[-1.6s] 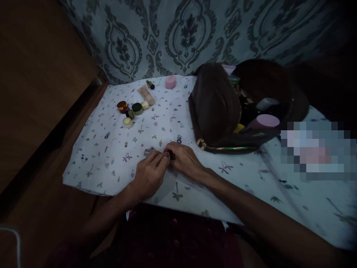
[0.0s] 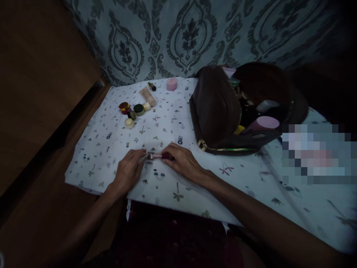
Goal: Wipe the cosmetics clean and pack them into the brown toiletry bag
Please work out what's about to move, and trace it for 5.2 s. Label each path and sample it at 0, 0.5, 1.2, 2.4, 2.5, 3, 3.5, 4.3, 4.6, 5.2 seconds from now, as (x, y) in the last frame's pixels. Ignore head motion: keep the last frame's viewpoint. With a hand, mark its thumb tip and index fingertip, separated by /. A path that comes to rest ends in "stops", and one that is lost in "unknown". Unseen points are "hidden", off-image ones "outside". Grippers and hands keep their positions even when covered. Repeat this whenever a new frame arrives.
dark red lip gloss with silver cap: (160, 156) (161, 150) (173, 140) (174, 140) (173, 140) (176, 131) (187, 128) (257, 62) hidden hidden
white wipe: hidden (145, 160) (154, 154) (160, 144) (160, 146) (165, 139) (162, 134) (157, 127) stops
left hand: (145, 159)/(148, 156) (148, 147)/(147, 149) (161, 142)/(160, 150) (173, 142)/(170, 135) (171, 133)/(166, 130) (175, 121)/(168, 120) (161, 130)/(160, 128) (157, 132)/(159, 127) stops
right hand: (164, 160)/(162, 157) (162, 153)/(162, 150) (167, 144)/(169, 144) (170, 153)/(172, 133) (170, 154)/(171, 135) (179, 138)/(175, 139) (189, 140)/(189, 134) (264, 69)/(258, 70) (246, 82)/(240, 76) (254, 71)/(247, 77)

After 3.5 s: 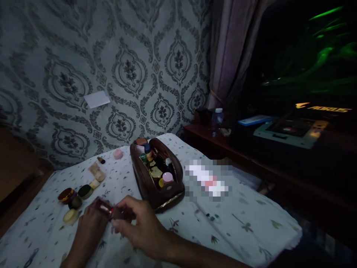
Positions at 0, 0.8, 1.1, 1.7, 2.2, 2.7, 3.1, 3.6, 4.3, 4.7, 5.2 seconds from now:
dark red lip gloss with silver cap: (109, 211) (149, 144) hidden hidden hidden hidden hidden hidden hidden hidden hidden
white wipe: (102, 219) (95, 212) (95, 212) (95, 212) (95, 212) (95, 212) (95, 212) (95, 212) (103, 213) (96, 216) (98, 215)
small bottle with black and gold cap: (102, 160) (102, 160) (102, 160) (102, 160) (102, 160) (102, 160) (103, 161) (106, 161) (123, 204) (119, 206) (115, 220)
left hand: (107, 209)/(107, 206) (105, 212)/(108, 203) (105, 214)/(109, 204) (103, 214)/(108, 204) (108, 213)/(106, 199) (94, 178)/(96, 175) (103, 163)/(101, 159) (105, 162)/(107, 162) (103, 217)/(107, 200) (96, 215)/(101, 208) (108, 211)/(111, 211)
right hand: (112, 223)/(112, 216) (153, 148)/(153, 147) (153, 152)/(150, 148) (150, 148)/(151, 150) (115, 221)/(118, 227) (106, 221)/(101, 220) (108, 221)/(102, 223) (108, 219)/(102, 218) (119, 197)/(116, 203) (113, 213)/(119, 206) (106, 225)/(109, 222)

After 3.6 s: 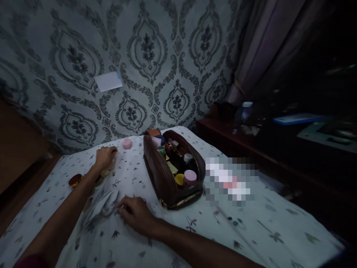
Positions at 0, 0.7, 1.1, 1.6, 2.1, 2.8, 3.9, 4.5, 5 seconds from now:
white wipe: (104, 205) (117, 204) (111, 207) (113, 205) (115, 204) (127, 204) (120, 206) (118, 211) (121, 207)
small bottle with black and gold cap: (115, 150) (136, 197) (133, 200) (129, 213) (124, 216) (131, 208) (131, 204) (134, 207) (136, 204)
left hand: (115, 151)/(116, 152) (117, 209)/(121, 192) (110, 207)/(114, 199) (123, 204)/(124, 204) (113, 199)/(113, 212) (124, 208)/(131, 193) (123, 209)/(124, 195) (122, 206)/(126, 208) (124, 206)/(126, 212)
right hand: (121, 211)/(115, 210) (135, 192)/(130, 196) (131, 209)/(133, 199) (124, 223)/(124, 217) (124, 234)/(122, 218) (121, 228)/(124, 210) (131, 205)/(133, 202) (125, 210)/(133, 209) (126, 215)/(130, 205)

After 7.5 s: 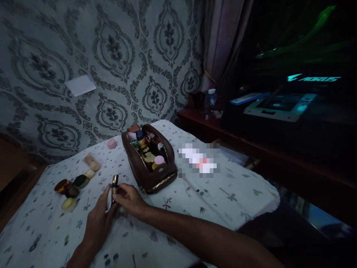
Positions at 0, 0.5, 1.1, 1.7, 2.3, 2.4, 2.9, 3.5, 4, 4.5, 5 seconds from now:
white wipe: (109, 197) (105, 208) (116, 227) (121, 221) (125, 215) (123, 214) (108, 213) (110, 208) (105, 218) stops
small bottle with black and gold cap: (114, 189) (111, 193) (127, 220) (129, 219) (134, 207) (133, 205) (119, 196) (117, 198) (119, 197) (120, 200) (118, 196)
small dark jar with gold lid: (72, 191) (72, 191) (72, 191) (72, 191) (72, 191) (72, 191) (72, 191) (72, 191) (71, 191) (77, 191) (96, 197)
left hand: (115, 203)/(110, 185) (114, 204)/(112, 201) (124, 216)/(125, 206) (127, 209)/(131, 199) (129, 207)/(130, 207) (129, 208)/(128, 212) (110, 207)/(110, 212) (112, 211)/(110, 204) (75, 192)/(71, 185) (84, 192)/(81, 185) (103, 198)/(101, 188)
right hand: (112, 196)/(111, 195) (112, 203)/(112, 193) (133, 211)/(125, 209) (132, 208)/(128, 210) (132, 205)/(119, 201) (129, 205)/(119, 200) (110, 205)/(114, 204) (114, 202)/(112, 200) (111, 202)/(113, 202) (118, 202)/(118, 204) (117, 202)/(115, 199)

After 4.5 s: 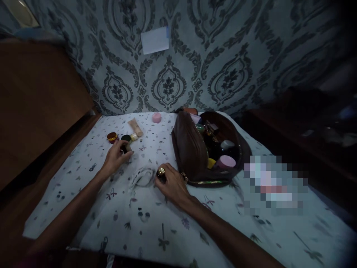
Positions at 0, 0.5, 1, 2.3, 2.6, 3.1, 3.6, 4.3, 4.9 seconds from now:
small bottle with black and gold cap: (161, 175) (159, 170) (193, 187) (214, 144) (206, 147) hidden hidden hidden hidden
small dark jar with gold lid: (126, 147) (142, 161) (148, 166) hidden hidden hidden hidden hidden hidden
left hand: (132, 152)/(129, 144) (150, 166)/(148, 156) (152, 170)/(153, 158) (192, 164)/(207, 160) (192, 165)/(208, 160) (192, 166)/(208, 160) (191, 166)/(209, 159) stops
right hand: (159, 176)/(159, 177) (157, 175)/(157, 172) (182, 194)/(182, 181) (216, 148)/(218, 151) (210, 150)/(205, 151) (202, 151)/(199, 152) unknown

